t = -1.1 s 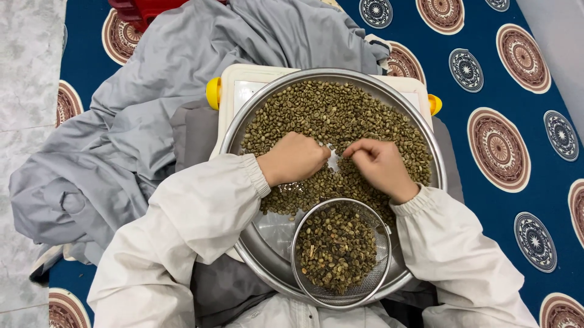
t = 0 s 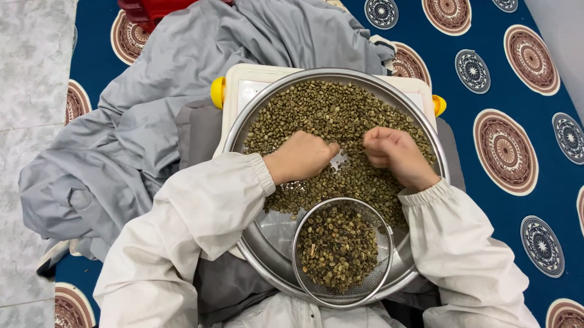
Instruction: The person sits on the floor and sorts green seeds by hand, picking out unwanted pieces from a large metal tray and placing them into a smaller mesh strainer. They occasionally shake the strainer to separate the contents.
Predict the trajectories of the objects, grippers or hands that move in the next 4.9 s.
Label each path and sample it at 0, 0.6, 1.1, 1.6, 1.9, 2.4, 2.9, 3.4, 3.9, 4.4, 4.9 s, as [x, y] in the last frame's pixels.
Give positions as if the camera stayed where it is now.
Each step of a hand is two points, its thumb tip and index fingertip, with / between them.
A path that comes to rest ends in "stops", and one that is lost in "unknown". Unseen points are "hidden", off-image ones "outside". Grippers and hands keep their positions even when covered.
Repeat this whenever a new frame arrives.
left hand: [328, 150]/[330, 149] [317, 143]/[320, 139] [322, 151]/[326, 149] [323, 155]/[322, 150] [323, 151]/[324, 146] [317, 129]/[311, 137] [317, 130]/[315, 141] [315, 143]/[321, 144] [315, 140]/[316, 134] [314, 112]/[310, 124] [314, 125]/[318, 121]
right hand: [369, 142]/[365, 145] [345, 150]/[335, 142] [355, 140]/[351, 141] [348, 143]/[343, 137] [345, 146]/[345, 143] [344, 149]/[338, 141] [346, 135]/[341, 135] [341, 148]/[337, 139] [359, 125]/[352, 130] [339, 142]/[334, 135] [372, 112]/[369, 114]

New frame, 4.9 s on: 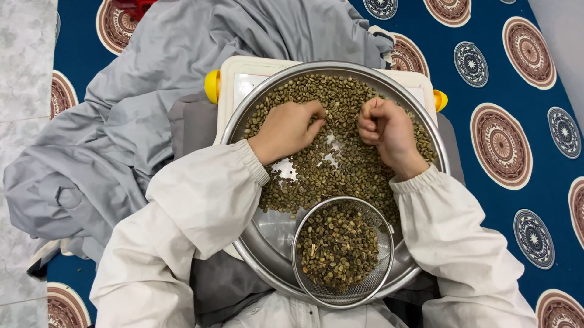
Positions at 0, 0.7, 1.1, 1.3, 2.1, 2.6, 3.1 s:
left hand: [314, 123]/[318, 119] [312, 110]/[308, 120] [314, 126]/[320, 127] [315, 152]/[320, 157] [312, 127]/[315, 129] [312, 131]/[322, 128] [323, 133]/[317, 130]
right hand: [372, 110]/[369, 112] [350, 138]/[348, 133] [379, 123]/[371, 123] [351, 140]/[342, 133] [363, 120]/[354, 118] [342, 131]/[334, 125] [335, 140]/[340, 138]

